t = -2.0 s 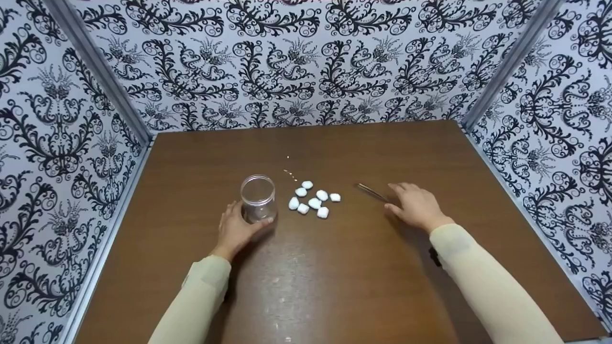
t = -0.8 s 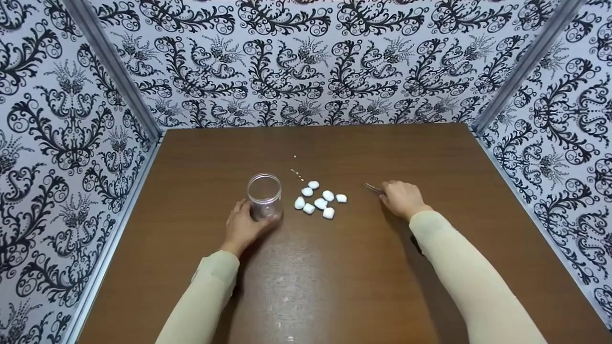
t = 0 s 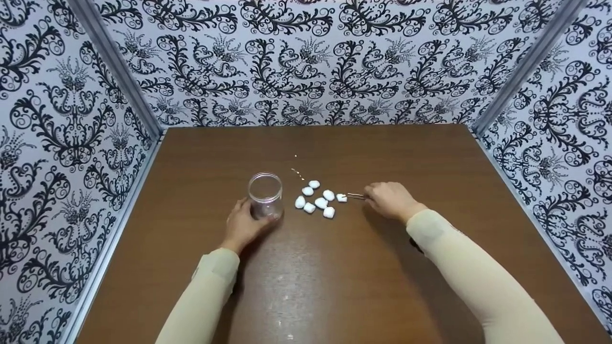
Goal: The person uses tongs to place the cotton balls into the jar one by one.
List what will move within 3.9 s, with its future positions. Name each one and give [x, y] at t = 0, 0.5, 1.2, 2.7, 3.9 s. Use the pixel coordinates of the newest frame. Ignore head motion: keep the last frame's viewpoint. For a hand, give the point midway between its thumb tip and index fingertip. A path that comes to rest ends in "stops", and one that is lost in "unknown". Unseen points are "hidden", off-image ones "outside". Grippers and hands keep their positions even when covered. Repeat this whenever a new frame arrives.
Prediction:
metal tongs: [356, 196] [353, 197] [353, 197] [316, 173] [283, 183]
white cotton ball: [341, 198] [341, 198] [341, 198] [303, 174] [271, 190]
right hand: [369, 202] [366, 202] [364, 203] [326, 177] [297, 187]

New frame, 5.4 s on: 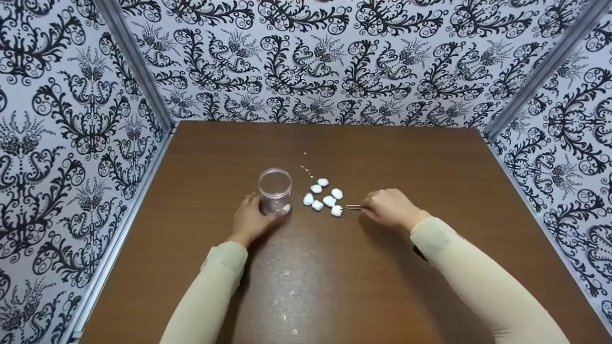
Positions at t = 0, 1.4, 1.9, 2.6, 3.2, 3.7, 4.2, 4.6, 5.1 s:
metal tongs: [354, 206] [349, 210] [348, 211] [355, 207] [355, 200] [349, 192] [323, 171] [298, 173] [294, 180]
white cotton ball: [337, 211] [337, 211] [337, 211] [342, 209] [342, 202] [336, 194] [309, 172] [284, 176] [281, 181]
right hand: [365, 212] [363, 218] [363, 217] [369, 213] [369, 206] [360, 197] [335, 176] [311, 177] [308, 182]

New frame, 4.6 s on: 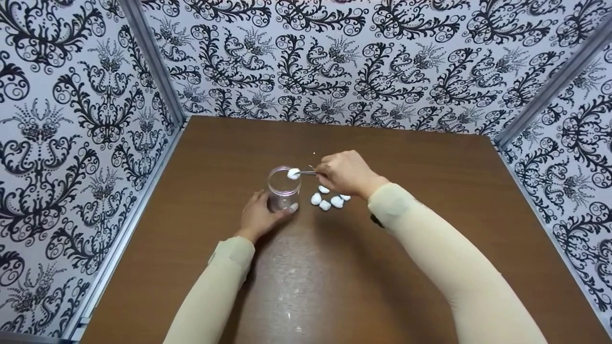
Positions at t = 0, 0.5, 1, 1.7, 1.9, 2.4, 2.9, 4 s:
metal tongs: [308, 172] [304, 178] [306, 176] [358, 186] [366, 192] [362, 191] [357, 193] [356, 194]
white cotton ball: [294, 174] [290, 179] [289, 202] stops
right hand: [320, 176] [318, 182] [320, 181] [368, 192] [377, 197] [374, 198] stops

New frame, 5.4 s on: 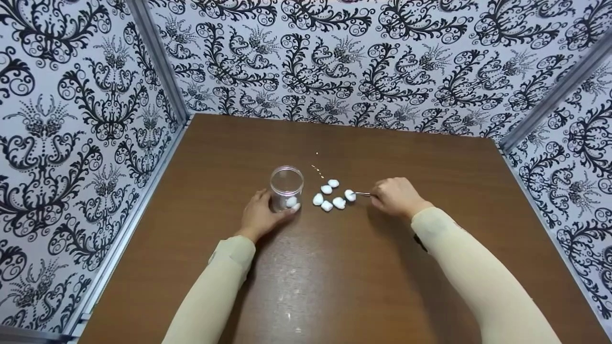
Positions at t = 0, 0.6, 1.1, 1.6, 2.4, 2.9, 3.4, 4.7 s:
metal tongs: [362, 193] [364, 192] [364, 188] [346, 172] [306, 175] [309, 175] [340, 172] [353, 204]
white cotton ball: [350, 195] [351, 194] [351, 190] [331, 173] [290, 178] [291, 191] stops
right hand: [378, 201] [378, 198] [378, 196] [357, 178] [318, 179] [322, 179] [351, 178] [368, 211]

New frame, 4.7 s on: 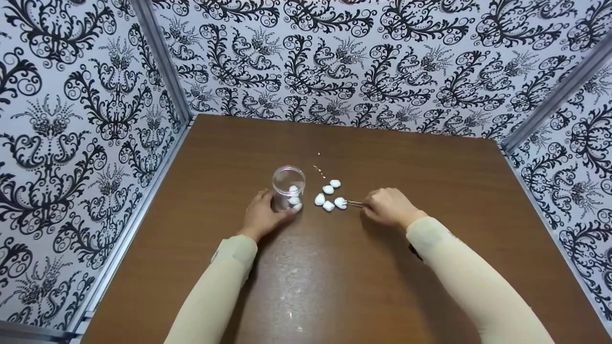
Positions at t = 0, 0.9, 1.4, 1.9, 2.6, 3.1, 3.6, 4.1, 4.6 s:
metal tongs: [355, 204] [354, 206] [354, 199] [352, 202] [352, 202] [352, 201] [358, 195] [351, 184] [331, 168]
white cotton ball: [340, 203] [340, 203] [340, 203] [340, 203] [340, 203] [340, 202] [344, 197] [339, 187] [316, 169]
right hand: [369, 211] [368, 214] [367, 208] [365, 211] [365, 210] [365, 208] [370, 201] [364, 191] [343, 173]

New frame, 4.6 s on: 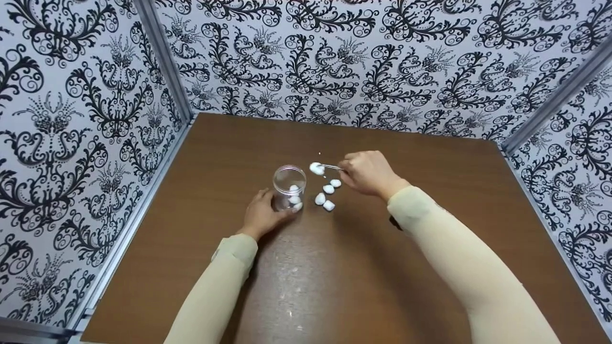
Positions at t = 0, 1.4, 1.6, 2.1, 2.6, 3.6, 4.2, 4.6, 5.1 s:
metal tongs: [332, 167] [309, 175] [317, 170] [353, 197] [349, 204] [341, 205] stops
white cotton ball: [317, 168] [281, 195] stops
right hand: [344, 173] [324, 181] [333, 179] [363, 204] [361, 211] [357, 212] [357, 211] [355, 213] [358, 209]

